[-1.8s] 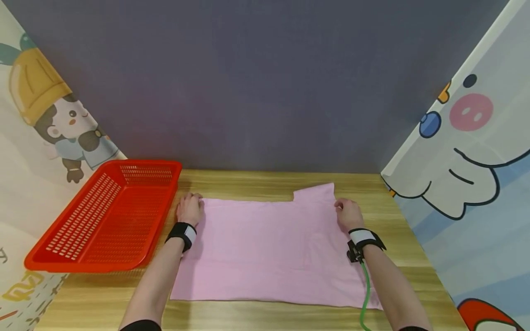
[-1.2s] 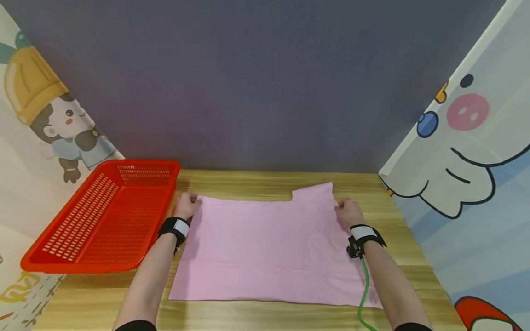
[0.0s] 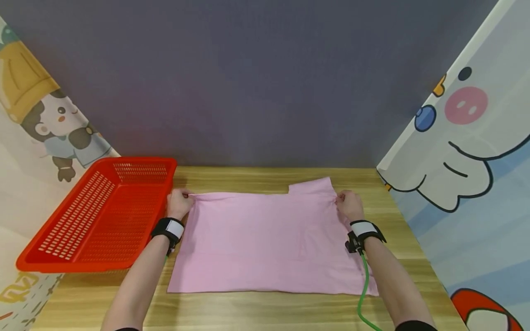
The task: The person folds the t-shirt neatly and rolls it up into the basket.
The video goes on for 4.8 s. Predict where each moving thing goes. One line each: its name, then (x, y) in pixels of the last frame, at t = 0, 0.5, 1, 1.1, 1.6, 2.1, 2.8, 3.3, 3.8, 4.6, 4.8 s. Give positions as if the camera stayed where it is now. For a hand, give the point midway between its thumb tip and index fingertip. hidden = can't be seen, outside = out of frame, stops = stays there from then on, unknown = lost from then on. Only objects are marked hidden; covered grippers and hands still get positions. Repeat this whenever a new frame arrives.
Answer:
pink t-shirt: (267, 243) (267, 242) (269, 245) (269, 245) (270, 252) stops
left hand: (192, 196) (192, 202) (188, 210) (187, 212) (186, 225) (209, 223) (214, 225) (214, 225) (207, 218) (188, 215) (188, 214)
right hand: (342, 199) (341, 202) (343, 210) (344, 212) (349, 229) (346, 209) (330, 204) (343, 249) (355, 221) (346, 214) (348, 209)

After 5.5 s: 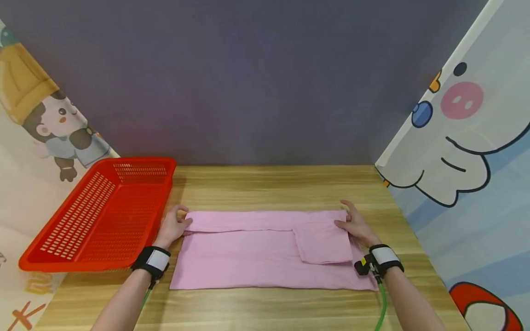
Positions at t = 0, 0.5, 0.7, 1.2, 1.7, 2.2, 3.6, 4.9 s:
left hand: (189, 218) (194, 225) (195, 226) (218, 226) (221, 229) (222, 229) unknown
right hand: (342, 212) (345, 215) (343, 217) (348, 214) (349, 229) (353, 238) (347, 207) (329, 239)

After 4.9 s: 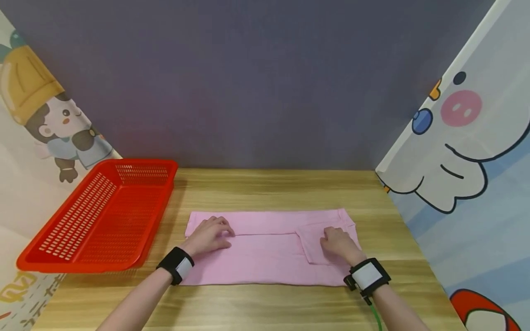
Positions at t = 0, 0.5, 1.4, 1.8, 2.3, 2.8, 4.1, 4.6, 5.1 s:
left hand: (233, 242) (234, 243) (240, 245) (245, 249) (247, 254) (250, 257) (263, 262) unknown
right hand: (329, 243) (325, 234) (312, 222) (310, 217) (305, 214) (301, 210) (284, 199) (275, 199) (269, 197)

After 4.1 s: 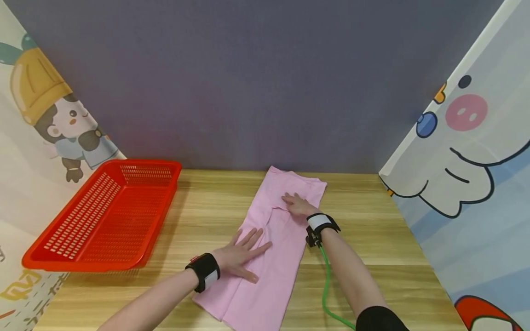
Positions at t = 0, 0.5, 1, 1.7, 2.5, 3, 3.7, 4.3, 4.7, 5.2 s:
right hand: (287, 201) (277, 201) (271, 199) (269, 198) (291, 237) (298, 276) (302, 304) (299, 313) (299, 324) (298, 329)

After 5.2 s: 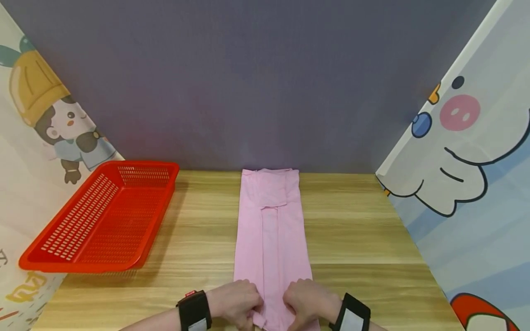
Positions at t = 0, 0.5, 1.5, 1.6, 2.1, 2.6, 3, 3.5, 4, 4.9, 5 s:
left hand: (253, 323) (257, 317) (266, 316) (266, 317) (267, 307) (268, 305) (266, 309) (267, 305) (263, 317) (260, 297) (261, 297)
right hand: (294, 327) (294, 327) (295, 316) (294, 315) (283, 314) (284, 311) (288, 305) (285, 305) (286, 319) (289, 298) (289, 298)

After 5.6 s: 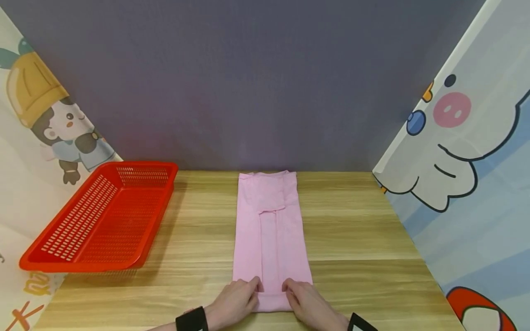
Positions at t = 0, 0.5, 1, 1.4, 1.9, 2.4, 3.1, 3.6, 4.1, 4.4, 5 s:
left hand: (260, 299) (256, 300) (256, 312) (255, 308) (256, 299) (257, 295) (261, 291) (259, 287) (265, 292) (262, 291) (262, 285)

